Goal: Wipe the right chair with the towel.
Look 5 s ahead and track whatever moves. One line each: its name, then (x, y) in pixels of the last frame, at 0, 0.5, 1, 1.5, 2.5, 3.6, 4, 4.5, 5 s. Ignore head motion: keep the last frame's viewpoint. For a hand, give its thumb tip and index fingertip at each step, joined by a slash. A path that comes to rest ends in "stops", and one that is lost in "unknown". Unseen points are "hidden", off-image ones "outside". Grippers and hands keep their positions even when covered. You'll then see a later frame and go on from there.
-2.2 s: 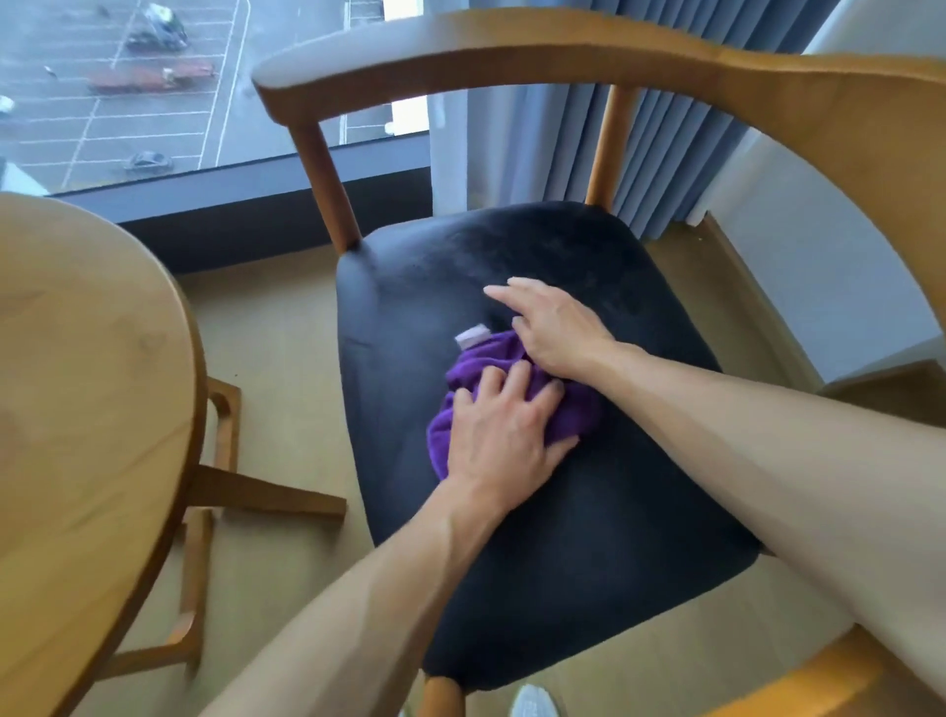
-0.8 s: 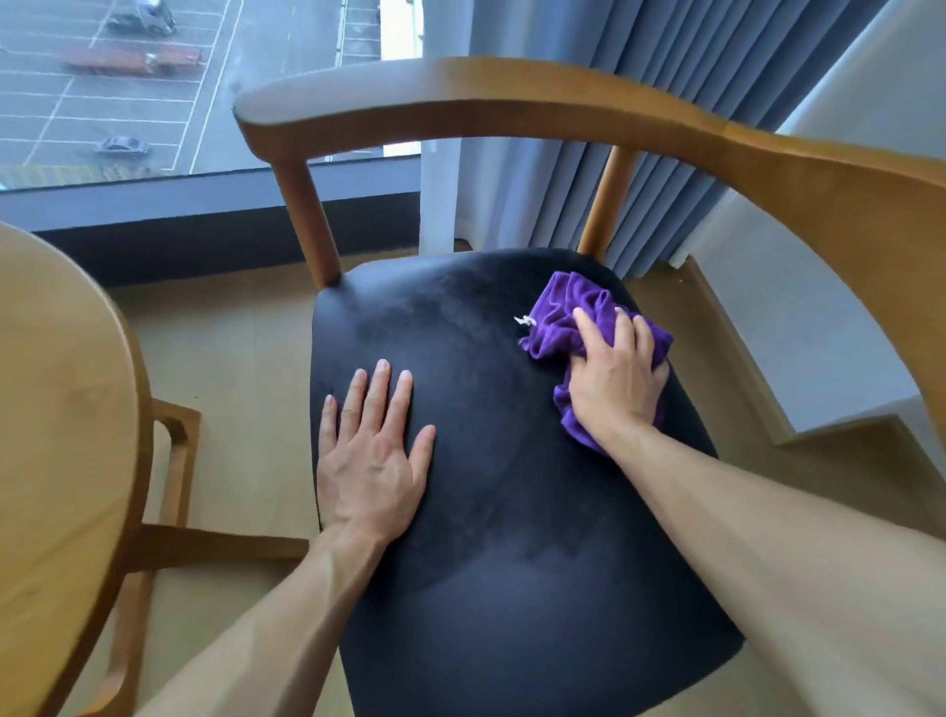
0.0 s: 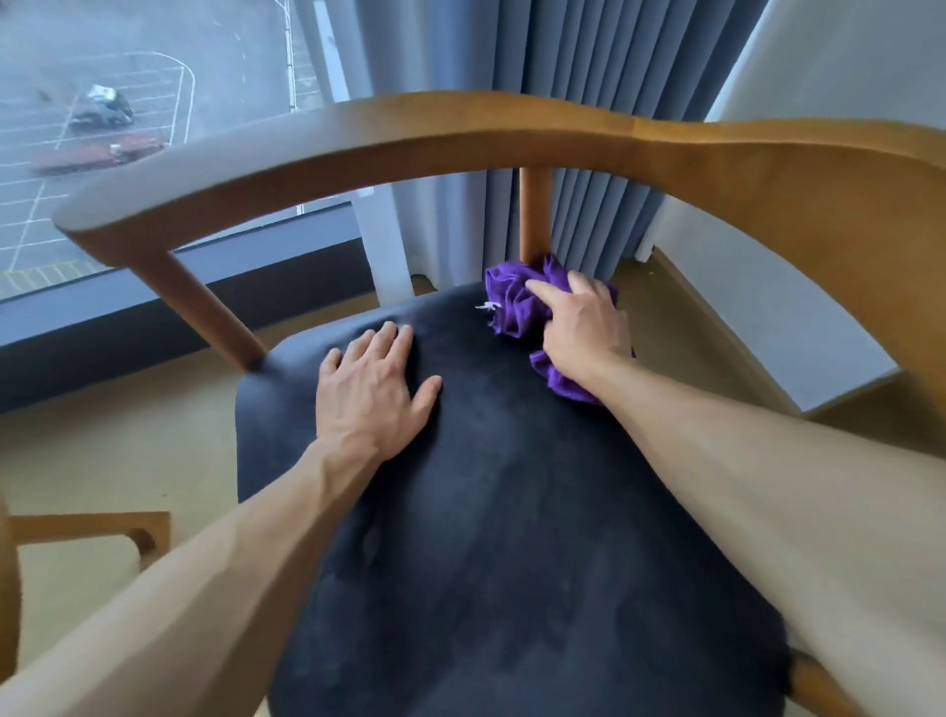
purple towel: (547, 318) (586, 346) (594, 448) (728, 597) (452, 704) outside outside (311, 666) (260, 441)
left hand: (436, 373)/(405, 325) (449, 383)/(406, 322) (490, 463)/(446, 383) (470, 520)/(449, 406) (457, 500)/(447, 408) outside outside (375, 678)/(344, 649) (285, 417)/(273, 397)
right hand: (561, 318)/(535, 275) (599, 357)/(568, 317) (567, 480)/(560, 411) (661, 594)/(705, 540) outside/(432, 647) (530, 603)/(495, 548) (493, 639)/(481, 537) (510, 637)/(480, 537) (530, 641)/(479, 535)

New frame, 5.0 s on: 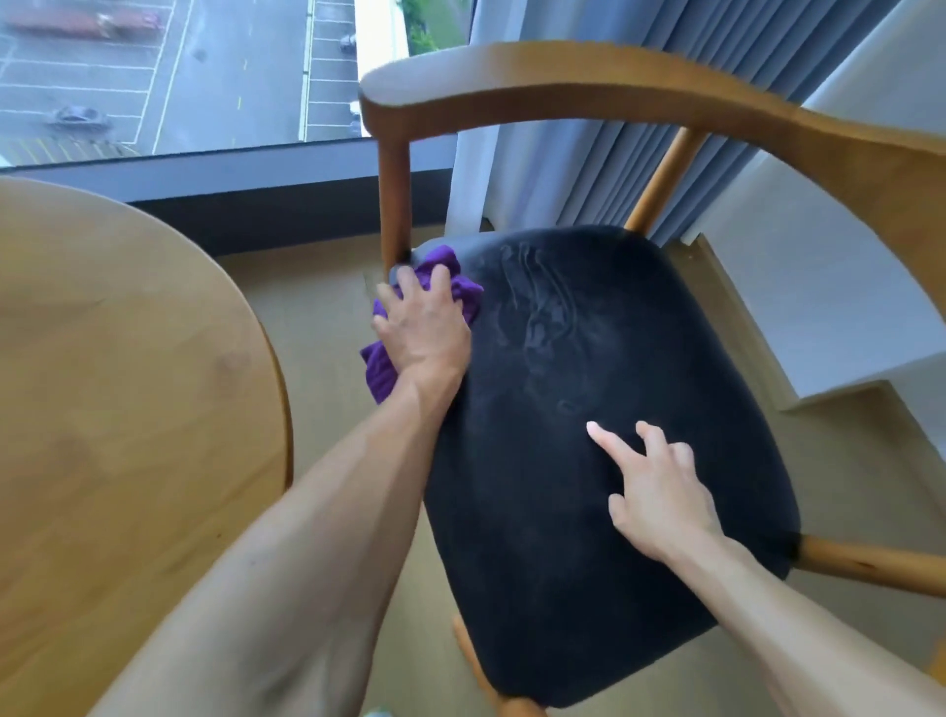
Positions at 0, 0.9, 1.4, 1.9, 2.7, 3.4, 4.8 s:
purple towel: (421, 318) hidden hidden hidden (456, 100) (602, 73) (763, 137)

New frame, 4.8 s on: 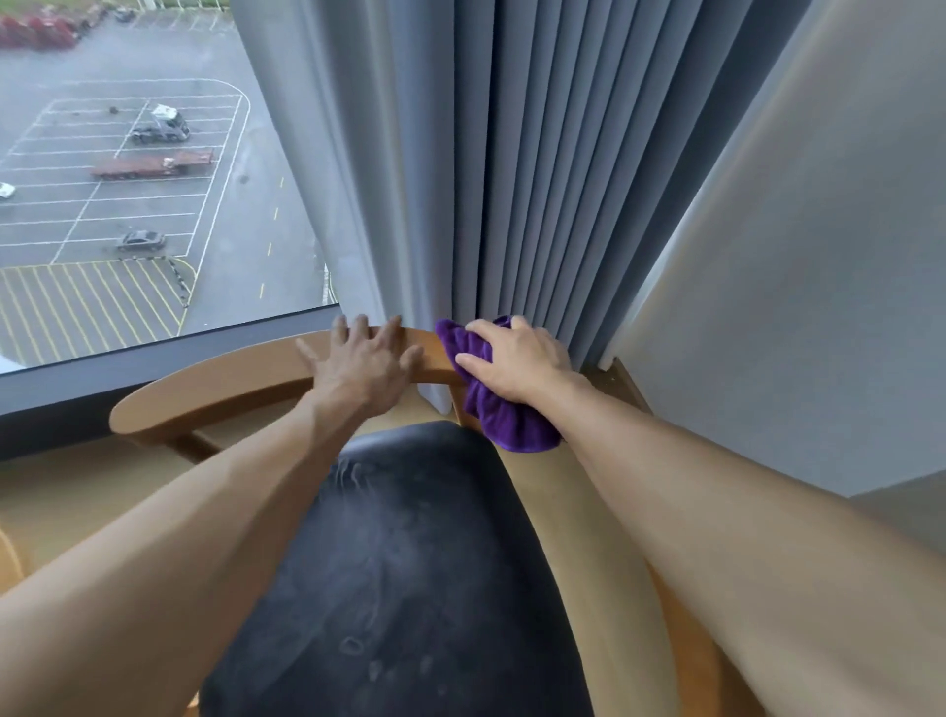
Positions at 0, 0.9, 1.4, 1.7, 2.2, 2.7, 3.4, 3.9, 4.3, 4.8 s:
purple towel: (500, 387) (700, 507) outside outside outside outside outside outside outside outside
left hand: (419, 340)/(398, 316) (621, 405)/(627, 391) (794, 665)/(801, 596) outside outside outside outside outside outside outside
right hand: (459, 353)/(470, 329) (679, 434)/(668, 462) (697, 710)/(809, 673) outside outside outside outside outside outside outside

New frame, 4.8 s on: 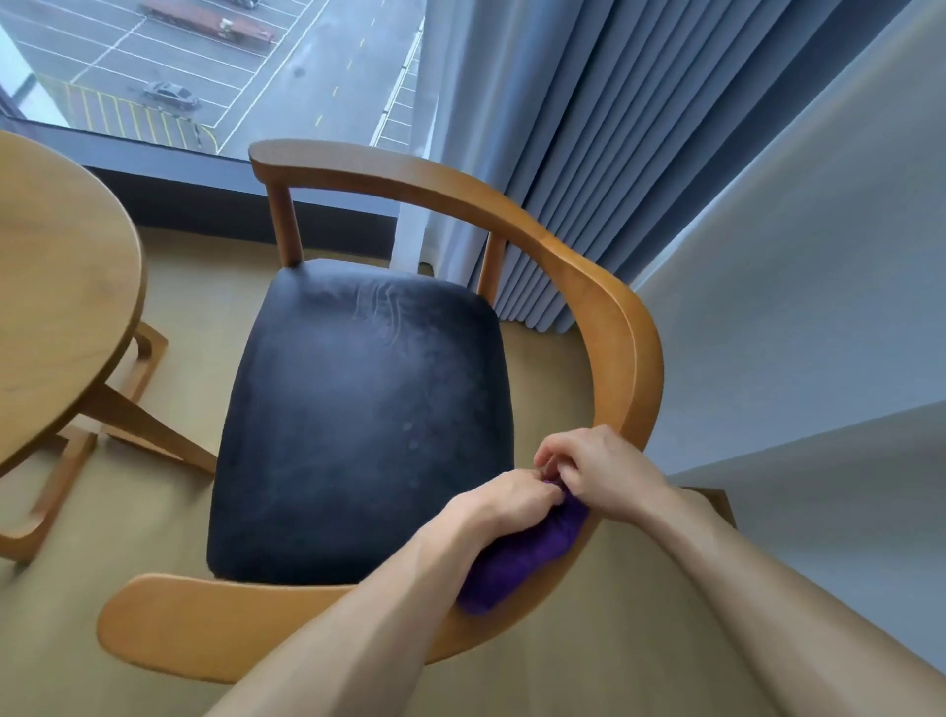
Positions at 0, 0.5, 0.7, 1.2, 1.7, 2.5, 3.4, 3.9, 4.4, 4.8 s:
purple towel: (525, 544) (602, 446) (620, 382) (622, 360) (610, 355) (507, 241) (382, 205) (312, 203) (305, 185) (304, 160)
left hand: (555, 492)/(558, 503) (601, 407)/(603, 426) (612, 339)/(617, 341) (565, 362)/(579, 345) (572, 390)/(575, 399) (582, 237)/(507, 266) (488, 182)/(478, 223) unknown
right hand: (563, 454)/(538, 469) (565, 358)/(542, 372) (576, 305)/(561, 318) (579, 383)/(562, 360) (594, 378)/(580, 361) (521, 257)/(488, 255) (395, 217)/(356, 218) (326, 208)/(275, 189) (305, 173)/(273, 142) (315, 141)/(296, 117)

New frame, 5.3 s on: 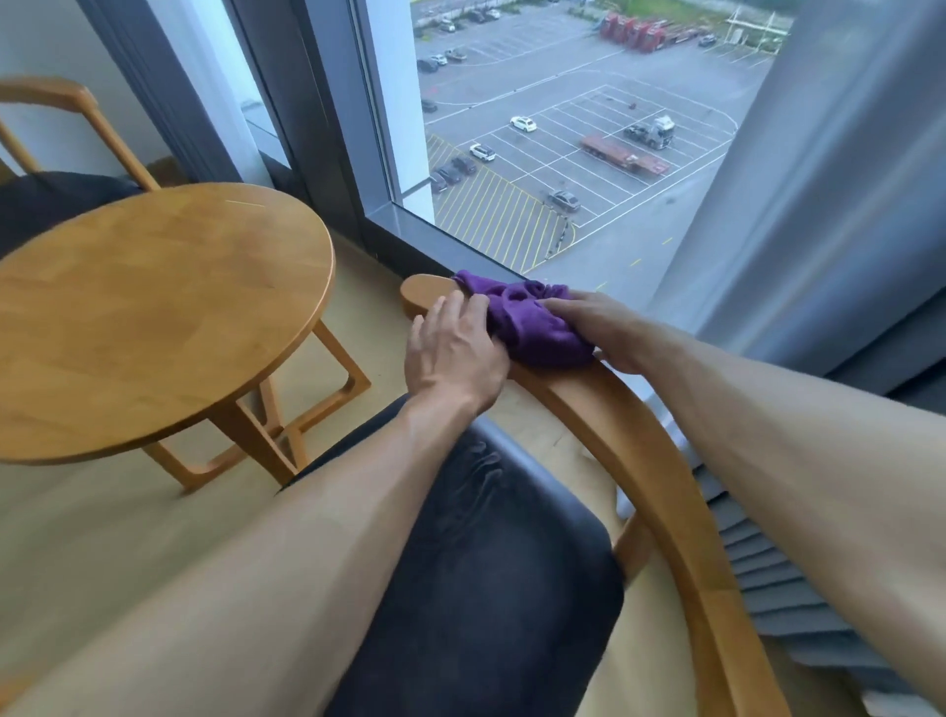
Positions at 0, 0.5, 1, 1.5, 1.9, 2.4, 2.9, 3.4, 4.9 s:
purple towel: (532, 321) (596, 380) (594, 396) (511, 334) (597, 401) (677, 515) (756, 685) outside outside
left hand: (492, 324)/(487, 316) (559, 335)/(489, 297) (518, 318)/(485, 309) (510, 283)/(491, 309) (552, 343)/(513, 304) (635, 442)/(602, 407) (740, 555)/(704, 582) outside outside
right hand: (532, 310)/(526, 315) (591, 374)/(590, 354) (592, 376)/(600, 369) (504, 308)/(519, 294) (599, 376)/(609, 369) (678, 495)/(692, 484) (777, 660)/(761, 642) outside outside

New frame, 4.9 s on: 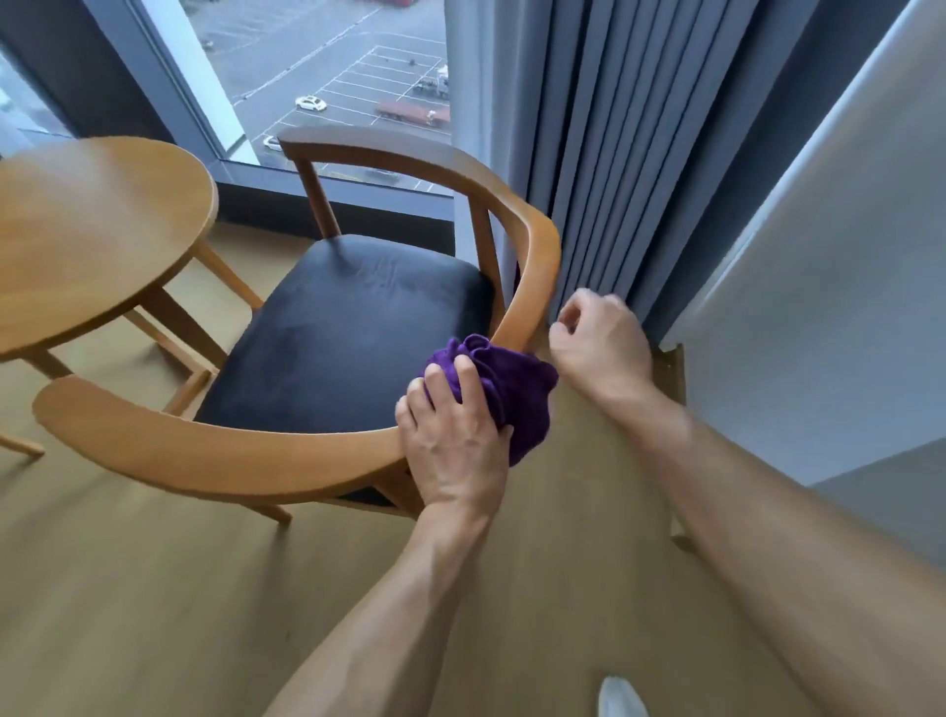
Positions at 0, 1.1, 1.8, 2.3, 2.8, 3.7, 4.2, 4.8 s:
purple towel: (495, 396) (413, 445) (308, 474) (337, 467) (285, 482) (104, 415) (101, 430) (118, 416)
left hand: (506, 433)/(453, 367) (438, 456)/(389, 414) (283, 447)/(200, 504) (328, 446)/(258, 505) (257, 464)/(177, 520) (105, 386)/(84, 368) (137, 376)/(129, 397) (135, 372)/(130, 378)
right hand: (556, 323)/(559, 331) (455, 349)/(488, 349) (469, 386)/(514, 362) (373, 421)/(425, 418) (357, 434)/(368, 447) (185, 412)/(213, 449) (206, 402)/(202, 419) (282, 369)/(261, 341)

